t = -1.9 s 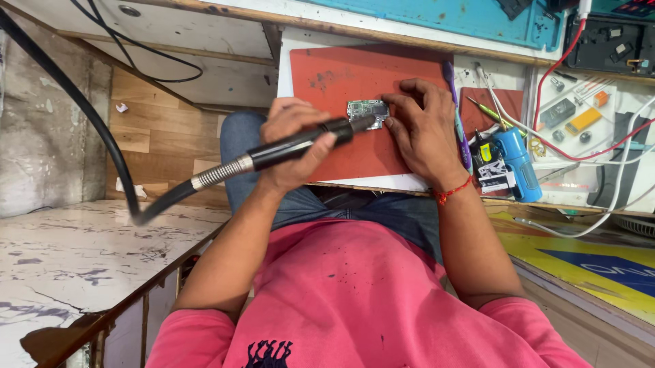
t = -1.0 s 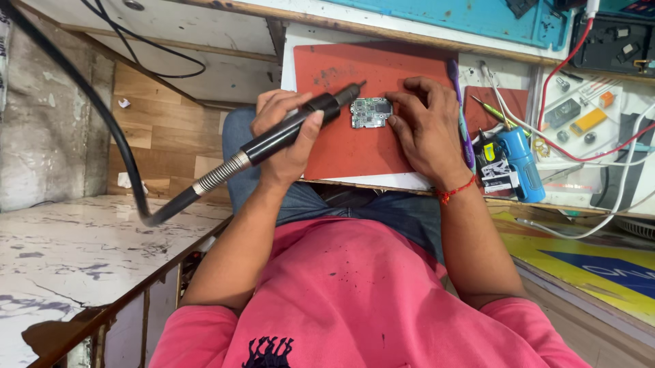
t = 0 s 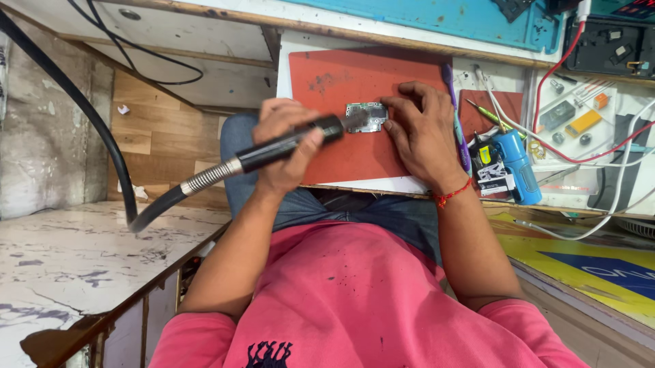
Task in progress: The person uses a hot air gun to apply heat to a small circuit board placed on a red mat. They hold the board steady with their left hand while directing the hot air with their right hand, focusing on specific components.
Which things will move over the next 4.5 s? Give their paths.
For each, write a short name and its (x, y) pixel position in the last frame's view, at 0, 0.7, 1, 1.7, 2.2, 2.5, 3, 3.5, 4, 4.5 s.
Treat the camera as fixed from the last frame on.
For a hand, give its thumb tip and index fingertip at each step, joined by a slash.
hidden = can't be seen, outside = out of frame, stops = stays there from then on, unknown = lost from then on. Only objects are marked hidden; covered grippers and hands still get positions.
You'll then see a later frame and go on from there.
black hot air gun: (290, 144) (292, 148) (296, 148) (291, 144) (291, 147) (298, 150) (297, 148) (294, 153) (298, 153) (303, 145)
left hand: (325, 136)/(317, 118) (327, 138)/(319, 121) (326, 138)/(319, 121) (328, 137)/(321, 118) (324, 134)/(317, 122) (331, 144)/(325, 130) (329, 140)/(323, 126) (330, 146)/(324, 128) (329, 139)/(319, 123) (333, 138)/(321, 115)

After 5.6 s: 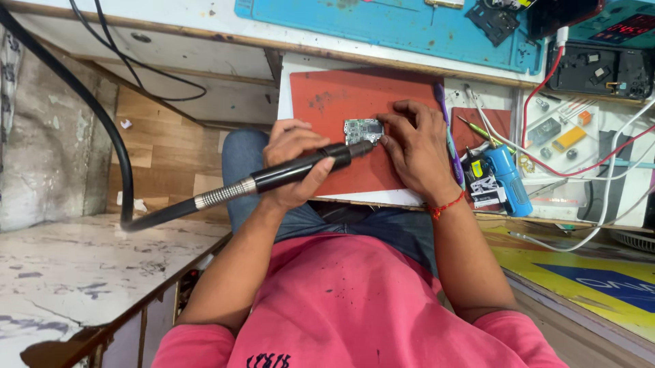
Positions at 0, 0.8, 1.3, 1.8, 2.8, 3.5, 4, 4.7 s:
black hot air gun: (301, 169) (293, 159) (287, 151) (288, 153) (304, 167) (298, 162) stops
left hand: (329, 154)/(320, 138) (323, 149)/(314, 134) (320, 144)/(311, 129) (322, 146)/(314, 132) (331, 155)/(322, 138) (325, 149)/(316, 133) stops

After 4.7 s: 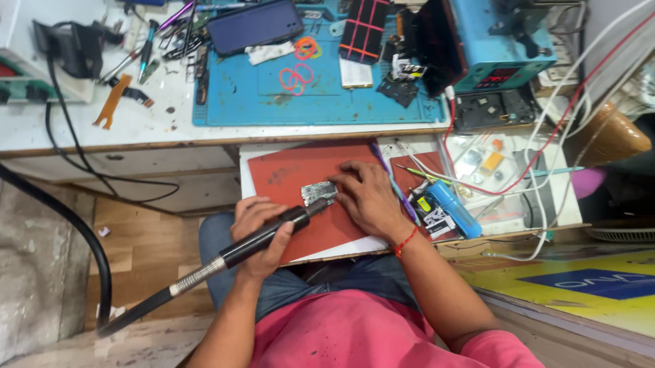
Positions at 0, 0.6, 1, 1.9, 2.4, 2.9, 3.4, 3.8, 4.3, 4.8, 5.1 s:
black hot air gun: (265, 236) (255, 229) (267, 234) (256, 232) (258, 236) (251, 235) (256, 234) (248, 232) (252, 233) (257, 240) (260, 239)
left hand: (287, 220)/(278, 207) (285, 217)/(276, 205) (289, 221)/(281, 208) (282, 219)/(274, 205) (281, 221)/(274, 209) (273, 218)/(268, 207) (276, 217)/(268, 207) (267, 214)/(261, 205) (277, 216)/(269, 207) (283, 225)/(276, 214) (283, 223)/(272, 213)
right hand: (336, 197)/(330, 176) (334, 197)/(328, 176) (335, 196)/(328, 176) (412, 312)/(412, 313) (341, 193)/(333, 178) (336, 198)/(323, 180) (333, 202)/(327, 182) (335, 203)/(332, 170) (360, 182)/(419, 153) (333, 205)/(326, 183) (334, 201)/(328, 182)

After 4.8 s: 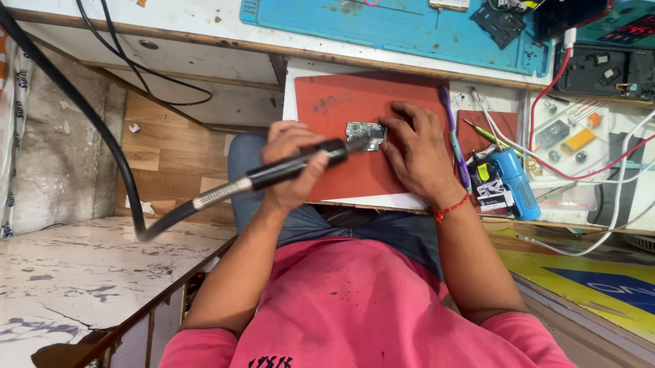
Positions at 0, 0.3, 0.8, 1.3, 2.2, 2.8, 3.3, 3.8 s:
black hot air gun: (297, 166) (300, 165) (305, 166) (297, 164) (303, 167) (293, 152) (296, 156) (296, 157)
left hand: (329, 155)/(322, 141) (329, 154)/(318, 139) (333, 158)/(323, 140) (326, 151)/(315, 136) (336, 161)/(326, 142) (321, 139)/(310, 127) (328, 148)/(317, 132) (327, 151)/(319, 135)

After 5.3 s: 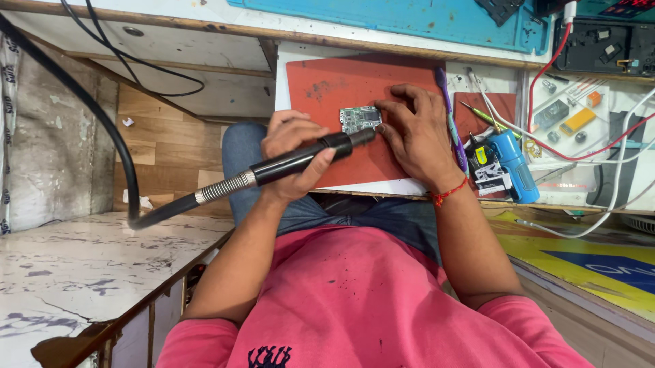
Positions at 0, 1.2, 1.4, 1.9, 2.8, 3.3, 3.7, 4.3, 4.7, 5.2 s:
black hot air gun: (300, 159) (283, 154) (292, 161) (285, 157) (289, 159) (284, 149) (293, 161) (290, 156) (291, 154) (303, 154)
left hand: (332, 151)/(323, 134) (311, 139)/(297, 124) (323, 150)/(309, 132) (316, 144)/(301, 129) (318, 145)/(306, 130) (314, 134)/(299, 119) (327, 153)/(313, 133) (323, 148)/(312, 131) (324, 143)/(311, 125) (338, 150)/(324, 129)

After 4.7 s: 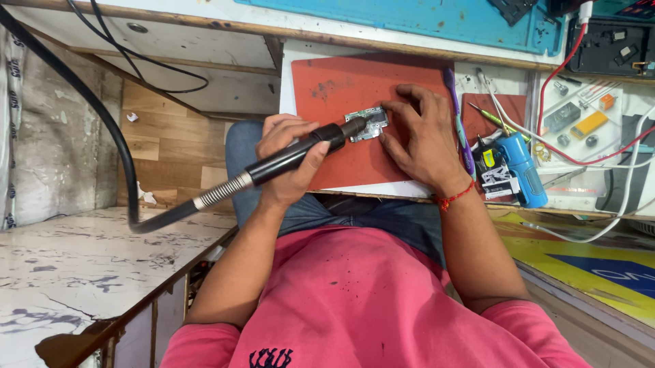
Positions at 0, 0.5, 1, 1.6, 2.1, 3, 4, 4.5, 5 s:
black hot air gun: (295, 155) (307, 155) (301, 157) (293, 165) (298, 158) (290, 153) (299, 165) (304, 168) (295, 158)
left hand: (328, 144)/(315, 126) (342, 152)/(328, 130) (336, 152)/(324, 131) (325, 158)/(316, 140) (325, 150)/(314, 133) (327, 146)/(315, 128) (332, 155)/(320, 135) (333, 156)/(322, 135) (328, 147)/(315, 129)

